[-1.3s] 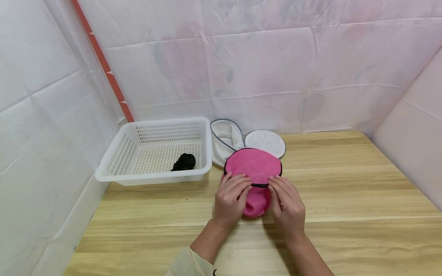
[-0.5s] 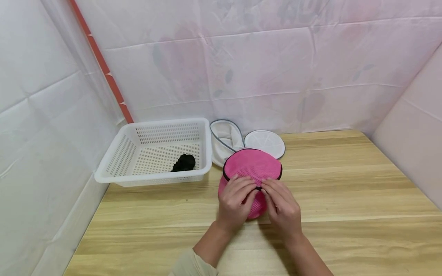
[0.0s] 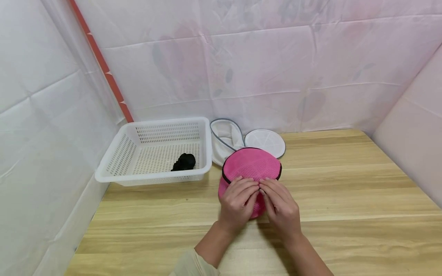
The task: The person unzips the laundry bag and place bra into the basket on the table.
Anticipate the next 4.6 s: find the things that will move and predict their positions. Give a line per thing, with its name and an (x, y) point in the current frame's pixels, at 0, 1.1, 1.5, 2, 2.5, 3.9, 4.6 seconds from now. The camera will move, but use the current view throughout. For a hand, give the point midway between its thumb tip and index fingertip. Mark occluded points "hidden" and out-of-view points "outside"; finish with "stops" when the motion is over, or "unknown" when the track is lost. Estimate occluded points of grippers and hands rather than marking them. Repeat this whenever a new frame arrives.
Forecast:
left hand: (266, 190) (258, 185) (254, 182) (255, 183) (268, 191) (258, 184) (262, 187)
right hand: (268, 192) (276, 187) (276, 187) (276, 187) stops

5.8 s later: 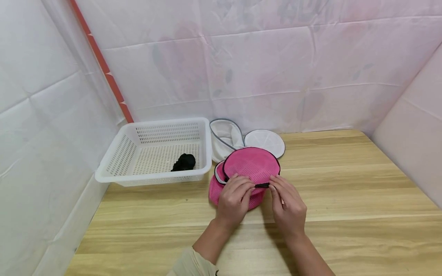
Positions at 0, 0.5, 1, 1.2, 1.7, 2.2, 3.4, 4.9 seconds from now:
black bra: hidden hidden hidden hidden hidden (246, 176) (246, 176) (254, 182)
left hand: (262, 188) (263, 188) (255, 184) (243, 177) (240, 173) (245, 178) (252, 182) (256, 188)

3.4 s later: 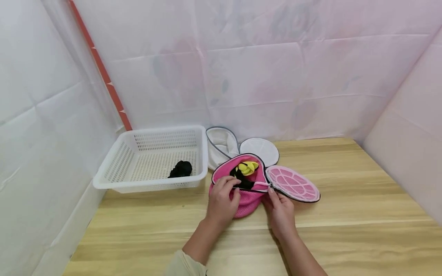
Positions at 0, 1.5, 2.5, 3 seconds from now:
black bra: (243, 181) (249, 187) (247, 179) (236, 164)
left hand: (247, 187) (250, 194) (254, 184) (250, 160)

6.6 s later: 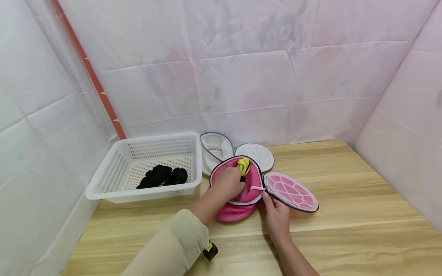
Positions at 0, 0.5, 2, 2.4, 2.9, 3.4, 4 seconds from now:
yellow bra with black straps: (242, 169) (241, 169) (139, 151) (137, 170) (138, 176) (135, 177) (130, 179)
left hand: (247, 184) (248, 185) (154, 157) (142, 177) (143, 179) (156, 160) (182, 163)
right hand: (271, 194) (270, 195) (271, 194) (270, 195) (271, 199) (274, 202) (285, 165)

